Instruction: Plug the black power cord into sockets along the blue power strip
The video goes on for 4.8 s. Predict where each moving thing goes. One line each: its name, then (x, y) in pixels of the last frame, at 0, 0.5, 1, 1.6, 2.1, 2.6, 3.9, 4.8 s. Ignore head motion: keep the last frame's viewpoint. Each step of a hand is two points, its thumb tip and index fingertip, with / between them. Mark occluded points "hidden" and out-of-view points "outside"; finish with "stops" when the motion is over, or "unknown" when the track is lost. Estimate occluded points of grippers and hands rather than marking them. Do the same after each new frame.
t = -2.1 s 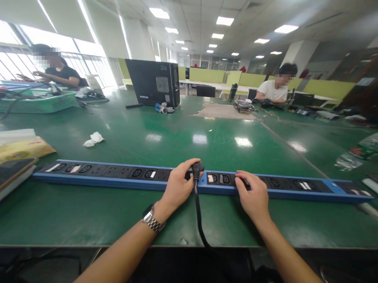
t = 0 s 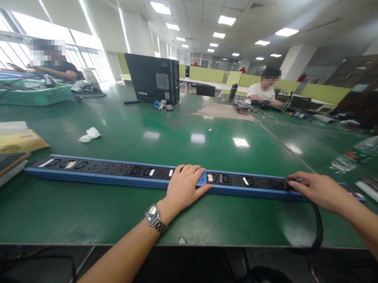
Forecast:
black power cord with plug: (318, 216) (192, 210) (141, 215) (189, 210) (190, 213) (209, 211) (322, 219) (150, 214)
left hand: (209, 185)/(205, 172) (194, 171)/(197, 158) (161, 175)/(160, 165) (199, 176)/(199, 168) (201, 178)/(204, 171) (207, 175)/(208, 164) (212, 177)/(210, 172) (165, 172)/(163, 164)
right hand: (293, 182)/(291, 180) (241, 178)/(236, 167) (245, 179)/(242, 175) (245, 179)/(243, 175) (246, 179)/(242, 175) (245, 173)/(241, 171) (289, 181)/(286, 178) (245, 180)/(244, 177)

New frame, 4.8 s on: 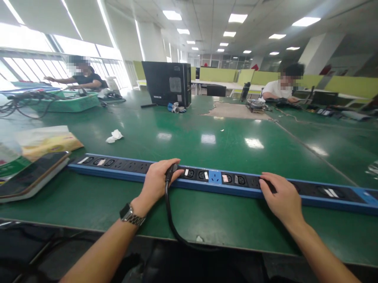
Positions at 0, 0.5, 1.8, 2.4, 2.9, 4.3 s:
black power cord with plug: (168, 208) (169, 211) (216, 212) (262, 220) (263, 222) (350, 226)
left hand: (181, 170)/(179, 163) (178, 176)/(184, 164) (221, 178)/(222, 170) (242, 179)/(251, 154) (244, 183)/(264, 160) (235, 181)/(229, 170)
right hand: (262, 180)/(260, 178) (262, 180)/(259, 177) (263, 180)/(259, 177) (254, 174)/(251, 168) (248, 185)/(244, 179) (308, 183)/(308, 185)

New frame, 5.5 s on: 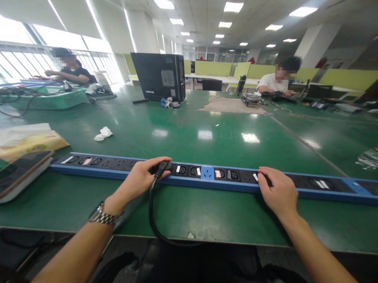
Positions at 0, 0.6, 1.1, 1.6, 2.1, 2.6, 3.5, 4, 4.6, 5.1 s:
black power cord with plug: (151, 208) (159, 209) (202, 208) (212, 207) (267, 219) (267, 213) (347, 219) (346, 210) (164, 210) (165, 205)
left hand: (172, 171)/(171, 161) (174, 172)/(172, 163) (209, 173)/(207, 164) (211, 175)/(211, 167) (237, 183)/(239, 160) (220, 175)/(218, 167) (221, 175)/(218, 166) (224, 178)/(221, 165) (174, 168)/(172, 161) (185, 164)/(185, 152)
right hand: (261, 175)/(258, 172) (261, 175)/(258, 172) (262, 175)/(257, 172) (262, 175)/(257, 172) (246, 175)/(241, 169) (247, 172)/(244, 171) (307, 176)/(303, 172) (303, 166)/(304, 165) (257, 176)/(255, 172) (257, 177)/(254, 172)

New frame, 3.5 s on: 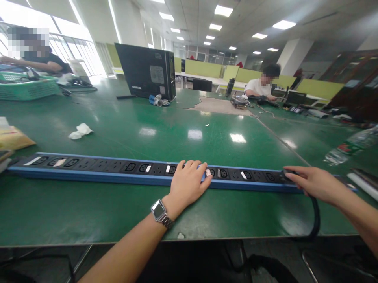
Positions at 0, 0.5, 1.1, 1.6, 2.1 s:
black power cord with plug: (316, 209) (315, 201) (152, 213) (153, 208) (203, 207)
left hand: (210, 174)/(207, 166) (213, 177)/(211, 165) (163, 169)/(161, 161) (174, 164)/(175, 152) (204, 174)/(207, 162)
right hand: (286, 173)/(282, 170) (282, 164)/(283, 163) (244, 174)/(242, 171) stops

